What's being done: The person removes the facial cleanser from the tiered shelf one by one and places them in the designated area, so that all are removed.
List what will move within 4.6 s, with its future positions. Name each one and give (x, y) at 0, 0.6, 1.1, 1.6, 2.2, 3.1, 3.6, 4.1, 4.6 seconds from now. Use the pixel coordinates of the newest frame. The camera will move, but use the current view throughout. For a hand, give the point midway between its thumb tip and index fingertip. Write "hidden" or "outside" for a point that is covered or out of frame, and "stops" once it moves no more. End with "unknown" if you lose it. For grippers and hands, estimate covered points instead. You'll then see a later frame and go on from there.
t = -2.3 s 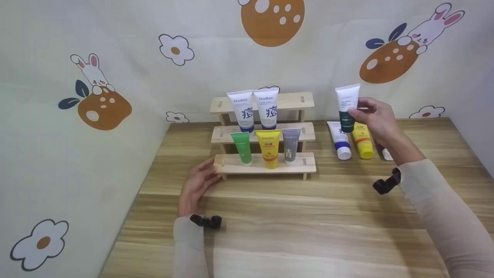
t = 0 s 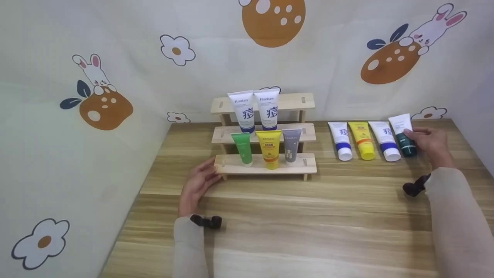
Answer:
right hand: (408, 131) (413, 133) (413, 134) (404, 111) (360, 96) (311, 97) (285, 101) (271, 101) (267, 107)

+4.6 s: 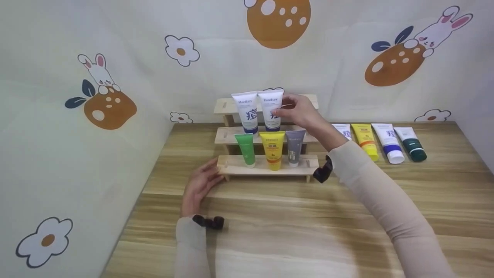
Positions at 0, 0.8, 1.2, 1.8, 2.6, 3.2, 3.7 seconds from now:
white and blue Hunkey tube: (271, 110) (278, 108) (289, 103) (317, 102) (360, 101) (407, 107) (433, 115)
right hand: (270, 108) (277, 105) (288, 100) (317, 94) (361, 92) (408, 97) (440, 105)

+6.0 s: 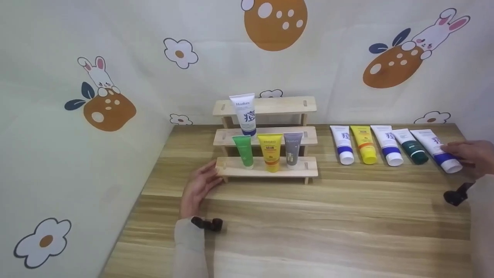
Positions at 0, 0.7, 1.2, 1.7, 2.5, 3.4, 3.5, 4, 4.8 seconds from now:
white and blue Hunkey tube: (245, 114) (245, 114) (245, 114) (245, 114) (245, 114) (246, 114) (246, 114) (250, 113) (292, 98)

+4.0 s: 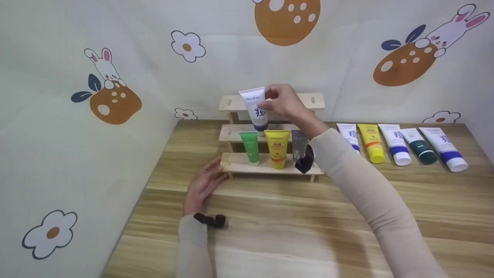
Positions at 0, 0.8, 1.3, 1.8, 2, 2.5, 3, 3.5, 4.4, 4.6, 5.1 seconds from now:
white and blue Hunkey tube: (256, 109) (300, 95) (337, 105) (350, 132) (356, 143) (360, 164) (362, 174) (363, 181) (363, 187) stops
right hand: (256, 103) (303, 86) (339, 96) (353, 119) (358, 129) (363, 140) (361, 152) (361, 161) (358, 166) stops

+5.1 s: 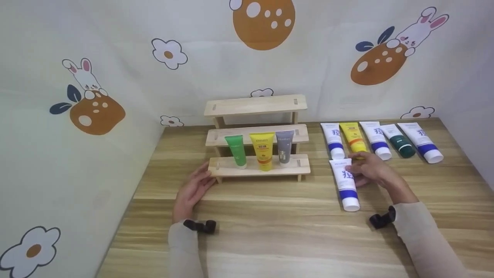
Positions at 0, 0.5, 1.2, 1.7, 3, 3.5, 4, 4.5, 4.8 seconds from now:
gray tube with white cap: (284, 146) (284, 146) (284, 146) (284, 146) (304, 146) (341, 151) (360, 159) (373, 169) (372, 176)
right hand: (344, 164) (338, 158) (302, 148) (290, 143) (305, 138) (343, 137) (362, 142) (371, 150) (368, 160)

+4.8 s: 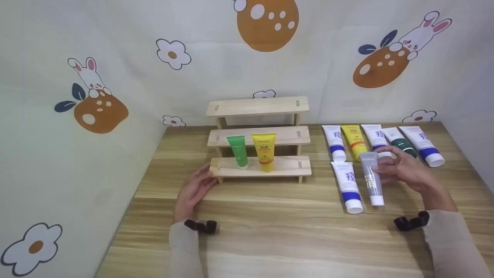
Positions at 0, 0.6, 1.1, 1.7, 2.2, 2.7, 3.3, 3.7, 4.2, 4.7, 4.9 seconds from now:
yellow tube with orange band: (265, 151) (265, 151) (265, 151) (265, 151) (265, 151) (265, 151) (265, 151) (265, 151) (265, 152) (268, 152) (283, 151)
right hand: (369, 162) (367, 168) (367, 169) (367, 170) (358, 154) (316, 138) (278, 136) (268, 140) (264, 144) (267, 145) (283, 143)

